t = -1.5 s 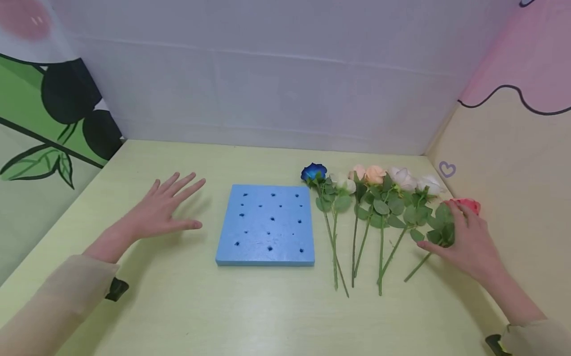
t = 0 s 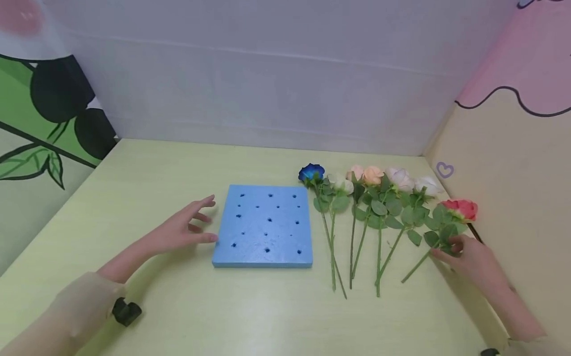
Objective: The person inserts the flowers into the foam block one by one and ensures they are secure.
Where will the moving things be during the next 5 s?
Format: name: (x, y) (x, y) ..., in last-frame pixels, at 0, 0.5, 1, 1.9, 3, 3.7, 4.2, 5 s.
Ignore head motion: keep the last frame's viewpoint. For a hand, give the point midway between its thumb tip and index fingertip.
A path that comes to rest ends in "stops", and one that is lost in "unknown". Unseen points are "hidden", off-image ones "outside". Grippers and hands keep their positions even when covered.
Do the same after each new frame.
red-pink artificial rose: (446, 228) (444, 226) (441, 222) (437, 216) (437, 214) (438, 212) (444, 205) (436, 169)
left hand: (210, 215) (214, 221) (216, 223) (216, 228) stops
right hand: (431, 246) (425, 242) (423, 237) (426, 237) (427, 240) (430, 241) (430, 236) (419, 207)

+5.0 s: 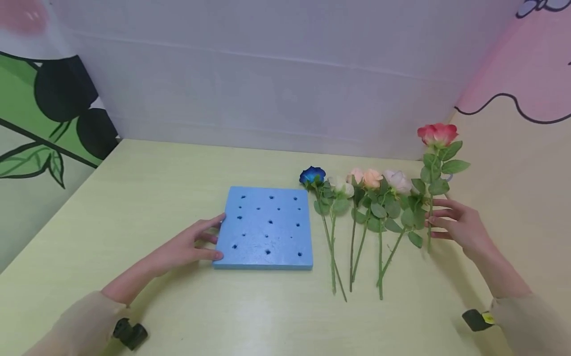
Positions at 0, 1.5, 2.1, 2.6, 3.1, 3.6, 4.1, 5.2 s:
red-pink artificial rose: (435, 174) (331, 127) (294, 124) (264, 125) (245, 127) (241, 131) (241, 135) (241, 139)
right hand: (418, 210) (314, 173) (276, 173) (249, 175) (232, 176) (231, 179) (231, 184) (231, 189)

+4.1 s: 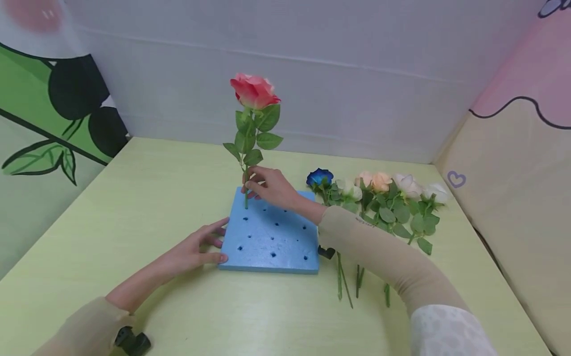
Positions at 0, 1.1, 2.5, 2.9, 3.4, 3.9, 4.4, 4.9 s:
right hand: (237, 184) (237, 190) (235, 190) (235, 191) (234, 191) (232, 189) (238, 190) (250, 194)

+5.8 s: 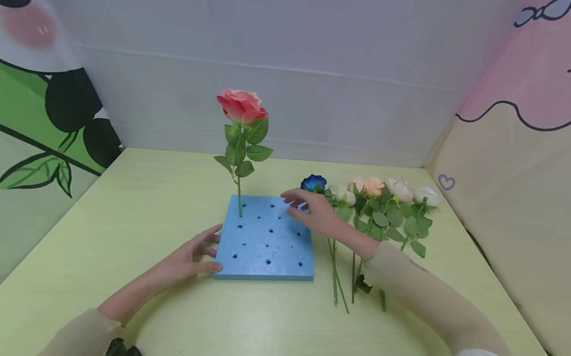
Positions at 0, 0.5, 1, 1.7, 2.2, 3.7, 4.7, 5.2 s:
white artificial rose: (410, 231) (410, 231) (410, 231) (410, 231) (410, 231) (410, 233) (427, 237) (427, 237)
right hand: (276, 202) (298, 202) (315, 205) (343, 208) (365, 215) (395, 237) (418, 242) (418, 251)

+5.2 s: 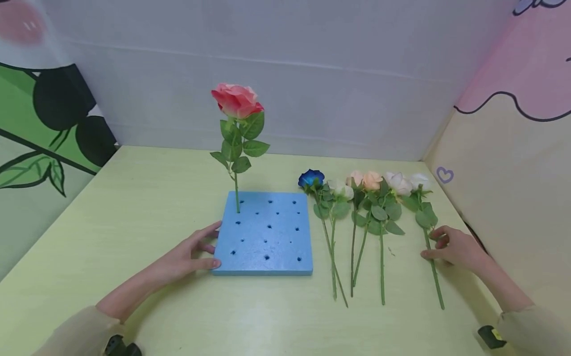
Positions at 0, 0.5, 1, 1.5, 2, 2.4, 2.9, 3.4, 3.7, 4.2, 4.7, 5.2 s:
white artificial rose: (426, 230) (430, 227) (437, 211) (424, 173) (391, 152) (361, 140) (335, 128) (304, 123) (281, 128) (260, 129) stops
right hand: (417, 245) (424, 239) (432, 226) (416, 201) (383, 181) (351, 173) (317, 170) (288, 174) (270, 179) (252, 178) (249, 174) (247, 176)

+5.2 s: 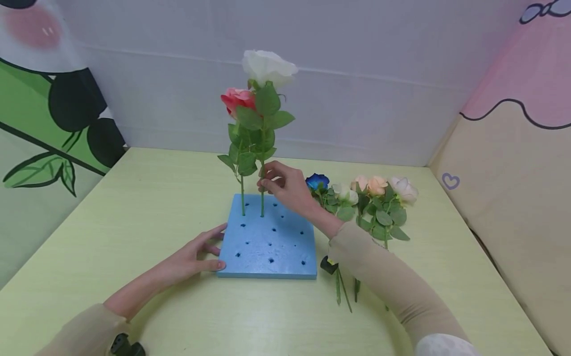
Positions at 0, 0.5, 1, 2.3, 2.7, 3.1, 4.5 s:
right hand: (253, 179) (252, 181) (253, 184) (252, 186) (253, 183) (265, 184) (296, 201)

